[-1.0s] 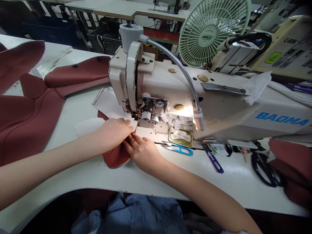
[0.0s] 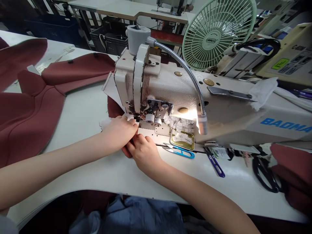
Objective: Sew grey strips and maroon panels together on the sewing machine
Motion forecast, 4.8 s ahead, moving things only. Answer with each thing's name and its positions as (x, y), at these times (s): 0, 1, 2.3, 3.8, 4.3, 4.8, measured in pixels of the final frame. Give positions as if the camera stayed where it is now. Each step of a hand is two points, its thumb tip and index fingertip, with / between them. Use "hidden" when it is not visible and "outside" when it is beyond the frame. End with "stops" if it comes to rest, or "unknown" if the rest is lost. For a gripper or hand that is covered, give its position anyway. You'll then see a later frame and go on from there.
large maroon sewn cover with grey backing: (46, 104) (52, 100) (44, 91) hidden (32, 179) (63, 162)
left hand: (127, 137)/(130, 131) (132, 127)/(130, 134) (132, 119)/(135, 123) unknown
right hand: (135, 147)/(130, 144) (135, 140)/(132, 138) (140, 132)/(136, 123) (134, 134)/(128, 131) (127, 141)/(120, 134) (107, 150)/(102, 135)

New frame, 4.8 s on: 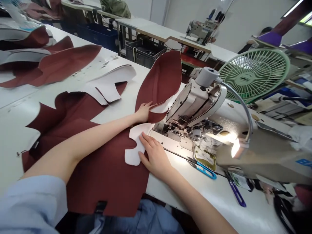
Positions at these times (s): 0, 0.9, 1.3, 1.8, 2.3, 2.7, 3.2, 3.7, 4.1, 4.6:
large maroon sewn cover with grey backing: (105, 153) (115, 140) (125, 133) (123, 130) (124, 132) (126, 123) (132, 113) (134, 112) stops
left hand: (155, 111)/(158, 106) (155, 133)/(161, 135) (161, 129)/(164, 132) (159, 131)/(164, 134) (164, 138)/(166, 140) (164, 139)/(168, 139) (162, 134)/(165, 136) (163, 133)/(165, 135) stops
right hand: (142, 152)/(140, 138) (164, 149)/(157, 142) (169, 145)/(163, 139) (168, 146)/(164, 139) (165, 152)/(161, 149) (164, 150)/(160, 145) (163, 149)/(158, 143) (163, 150)/(159, 144) (163, 148)/(159, 141) (164, 147)/(160, 139)

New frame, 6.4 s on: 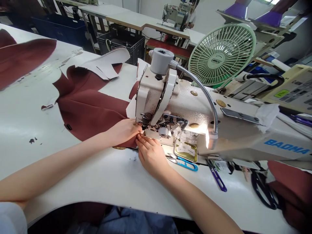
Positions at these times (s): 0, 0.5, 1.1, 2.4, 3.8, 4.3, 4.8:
large maroon sewn cover with grey backing: (97, 109) (97, 108) (95, 106) outside hidden hidden hidden
left hand: (138, 130)/(138, 134) (137, 133)/(138, 135) (136, 131)/(137, 133) outside/(30, 198) unknown
right hand: (140, 147)/(135, 140) (140, 145)/(134, 138) (139, 145)/(137, 135) (134, 149)/(131, 142) unknown

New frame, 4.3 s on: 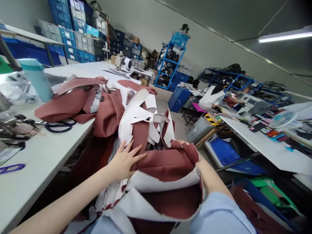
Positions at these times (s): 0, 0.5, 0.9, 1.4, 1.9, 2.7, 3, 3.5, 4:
large maroon sewn cover with grey backing: (158, 166) (155, 165) (139, 162) (150, 146) hidden hidden hidden hidden hidden
left hand: (138, 165)/(146, 153) (139, 201)/(141, 189) (119, 216)/(128, 199) unknown

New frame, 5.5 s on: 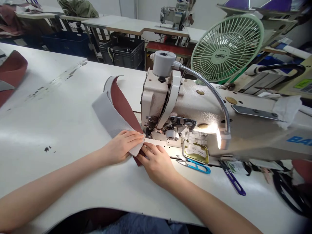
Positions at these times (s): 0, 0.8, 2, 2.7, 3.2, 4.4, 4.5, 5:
curved maroon strip with grey edge: (123, 110) (126, 106) (128, 97) (133, 90) (137, 89) (138, 88) (138, 86) (122, 108)
grey-backed maroon fabric panel: (113, 118) (118, 117) (119, 113) (120, 110) (119, 108) (120, 105) (119, 104) (98, 127)
left hand: (134, 147)/(145, 140) (140, 142)/(150, 139) (144, 138)/(147, 141) (146, 134)/(146, 139) (144, 130)/(144, 134) (144, 128)/(145, 132) (145, 128)/(145, 130) (122, 153)/(130, 149)
right hand: (144, 158)/(138, 156) (149, 153)/(142, 149) (150, 152)/(145, 147) (150, 146)/(145, 141) (148, 145)/(144, 135) (181, 136)/(180, 135) (181, 137)/(180, 137) (158, 153)/(155, 154)

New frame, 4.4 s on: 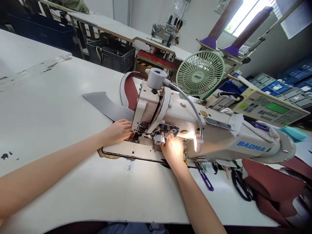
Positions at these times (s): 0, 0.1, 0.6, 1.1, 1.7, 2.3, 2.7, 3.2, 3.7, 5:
curved maroon strip with grey edge: (130, 93) (129, 92) (112, 110) (95, 113) (96, 109) (100, 112) (101, 111) (100, 111) (99, 111) (119, 105)
grey-backed maroon fabric panel: (107, 107) (107, 106) (81, 130) (68, 134) (69, 131) (73, 130) (74, 131) (74, 131) (74, 131) (98, 120)
small white label: hidden hidden (149, 144) (131, 149) (126, 146) (126, 150) (126, 151) (127, 153) (125, 149) (136, 140)
left hand: (132, 132)/(132, 135) (132, 132)/(132, 134) (107, 158)/(116, 153) (112, 159)/(121, 156) (108, 155)/(117, 154) (110, 159)/(121, 152) (110, 159)/(121, 154) (109, 162)/(121, 158) (108, 165)/(122, 154) (125, 148)/(134, 142)
right hand: (165, 140)/(164, 139) (165, 141)/(164, 141) (144, 156)/(141, 158) (139, 153)/(136, 155) (127, 151)/(123, 150) (124, 154)/(124, 150) (125, 154)/(125, 150) (138, 153)/(129, 155) (130, 157)/(121, 154) (140, 151)/(135, 148)

